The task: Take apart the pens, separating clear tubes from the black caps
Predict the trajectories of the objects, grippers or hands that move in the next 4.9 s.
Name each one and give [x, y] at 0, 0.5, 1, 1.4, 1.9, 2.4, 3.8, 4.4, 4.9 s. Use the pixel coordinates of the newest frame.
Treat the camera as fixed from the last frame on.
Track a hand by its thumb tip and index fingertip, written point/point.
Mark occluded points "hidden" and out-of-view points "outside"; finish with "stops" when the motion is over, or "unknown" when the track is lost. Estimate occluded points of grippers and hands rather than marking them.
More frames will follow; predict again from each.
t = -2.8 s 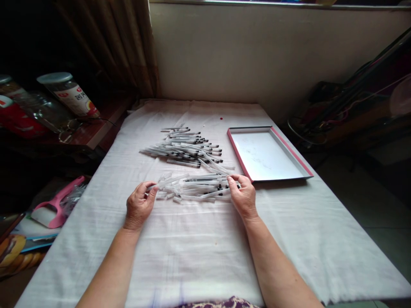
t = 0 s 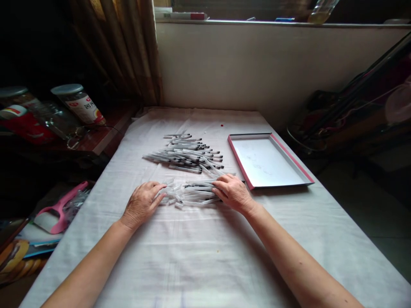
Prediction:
clear pen with black cap: [185, 169] [186, 170] [188, 172] [188, 187] [190, 188] [189, 190] [191, 193] [193, 184] [195, 186]
left hand: [165, 192]/[167, 186] [180, 171]/[182, 169] [179, 176]/[178, 175] [177, 193]/[177, 191] [174, 198]/[173, 194] [170, 195]/[170, 196] [170, 196]/[168, 213] [171, 194]/[172, 205] [173, 197]/[174, 205]
right hand: [213, 188]/[212, 186] [216, 186]/[211, 184] [213, 175]/[210, 175] [201, 182]/[199, 185] [210, 186]/[207, 187] [212, 189]/[210, 188] [213, 190]/[209, 188] [219, 185]/[217, 183] [219, 186]/[216, 185]

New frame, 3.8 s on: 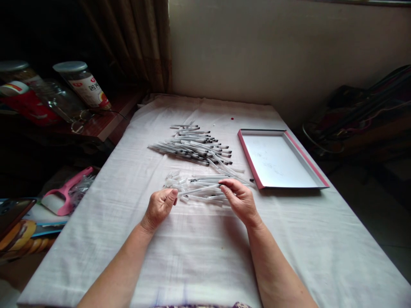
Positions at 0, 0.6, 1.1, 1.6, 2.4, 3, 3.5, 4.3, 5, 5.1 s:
clear pen with black cap: [199, 189] [201, 180] [203, 182] [203, 189] [222, 169] [203, 195] [230, 169] hidden hidden hidden
clear pen with black cap: hidden hidden hidden hidden hidden hidden hidden hidden [177, 156] [185, 163]
left hand: [177, 190]/[173, 207] [177, 188]/[177, 198] [179, 191]/[179, 199] [182, 194]/[181, 202] [165, 187]/[165, 188] [183, 196]/[184, 194] [157, 178]/[157, 191] [168, 161]/[171, 156] [170, 158]/[170, 156] [173, 166]/[174, 162]
right hand: [221, 187]/[217, 185] [228, 182]/[225, 180] [226, 182]/[223, 181] [223, 185]/[218, 188] [237, 180]/[234, 183] [220, 185]/[221, 203] [245, 177]/[239, 180] [224, 186]/[220, 183] [215, 190]/[207, 187] [215, 189]/[207, 186]

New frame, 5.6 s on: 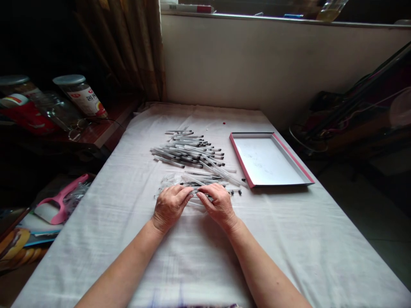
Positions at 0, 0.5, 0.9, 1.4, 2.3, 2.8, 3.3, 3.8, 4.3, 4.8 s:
clear pen with black cap: [195, 190] [198, 188] [196, 187] [194, 187] [192, 188] [193, 184] [192, 189] [190, 191] [216, 172] [192, 192]
left hand: [191, 195]/[192, 188] [183, 193]/[183, 192] [179, 192]/[179, 189] [177, 191]/[177, 190] [178, 192]/[177, 185] [171, 188]/[164, 203] [169, 187]/[166, 200] [171, 188]/[163, 203] [153, 181]/[151, 195] [168, 188]/[167, 197]
right hand: [198, 192]/[196, 192] [216, 183]/[215, 184] [214, 184]/[212, 186] [213, 185]/[212, 185] [213, 185]/[211, 185] [216, 183]/[213, 181] [214, 187]/[208, 183] [207, 191]/[203, 193] [230, 178]/[228, 180] [210, 187]/[212, 195]

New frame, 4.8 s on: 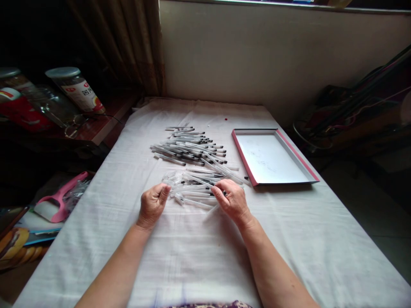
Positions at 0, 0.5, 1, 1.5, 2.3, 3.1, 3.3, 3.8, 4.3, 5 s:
clear pen with black cap: [193, 191] [193, 192] [212, 176] hidden hidden hidden hidden hidden hidden hidden
clear pen with black cap: [170, 159] [170, 159] [170, 159] [170, 159] [177, 168] [194, 191] [195, 191] [196, 188] stops
left hand: [169, 187]/[168, 196] [174, 187]/[166, 202] [163, 178]/[159, 184] [160, 169]/[161, 168] [169, 171]/[169, 169] [181, 196]/[181, 193] [181, 196]/[179, 190] [178, 195]/[177, 190] [176, 194]/[174, 189] [175, 192]/[176, 190]
right hand: [213, 186]/[214, 194] [212, 188]/[211, 195] [226, 179]/[223, 179] [217, 185]/[213, 183] [219, 182]/[214, 181] [208, 190]/[203, 190] [212, 188]/[209, 188] [216, 186]/[214, 187] stops

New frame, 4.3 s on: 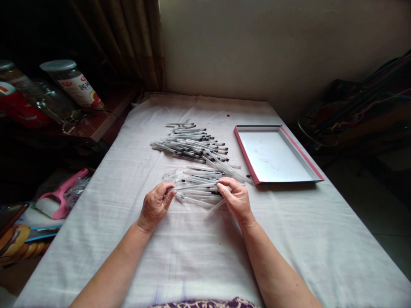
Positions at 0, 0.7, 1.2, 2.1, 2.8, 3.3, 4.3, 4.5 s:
clear pen with black cap: [196, 186] [196, 186] [197, 187] [196, 185] [228, 169] [197, 186] hidden hidden
left hand: [177, 192]/[175, 187] [175, 190]/[176, 188] [175, 191]/[176, 195] [174, 193]/[174, 196] [160, 184]/[160, 186] [173, 192]/[173, 190] [168, 181]/[168, 177] [168, 182]/[170, 176]
right hand: [219, 184]/[216, 185] [218, 185]/[216, 185] [220, 184]/[218, 185] [220, 182]/[214, 177] [244, 172]/[242, 174] [221, 181]/[220, 186] [220, 180]/[217, 179] [219, 182]/[216, 179]

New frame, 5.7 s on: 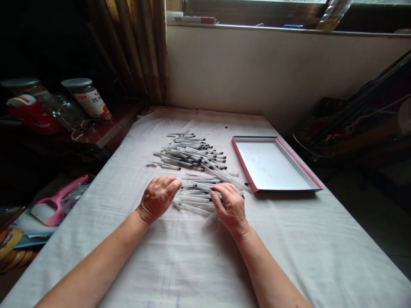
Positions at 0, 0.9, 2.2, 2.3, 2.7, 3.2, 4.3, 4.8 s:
clear pen with black cap: [187, 182] [194, 197] [198, 191] [198, 191] [199, 191] [199, 190] [196, 186] [196, 189]
left hand: [177, 185]/[181, 182] [186, 199]/[188, 195] [179, 198]/[179, 193] [179, 198]/[178, 192] [180, 197]/[180, 191] [179, 197]/[181, 192] [173, 188]/[173, 201] [175, 192]/[173, 204]
right hand: [213, 192]/[209, 190] [205, 197]/[201, 197] [220, 189]/[217, 189] [221, 188]/[218, 189] [221, 188]/[219, 188] [220, 188]/[218, 188] [220, 189]/[217, 186] [219, 189]/[214, 186]

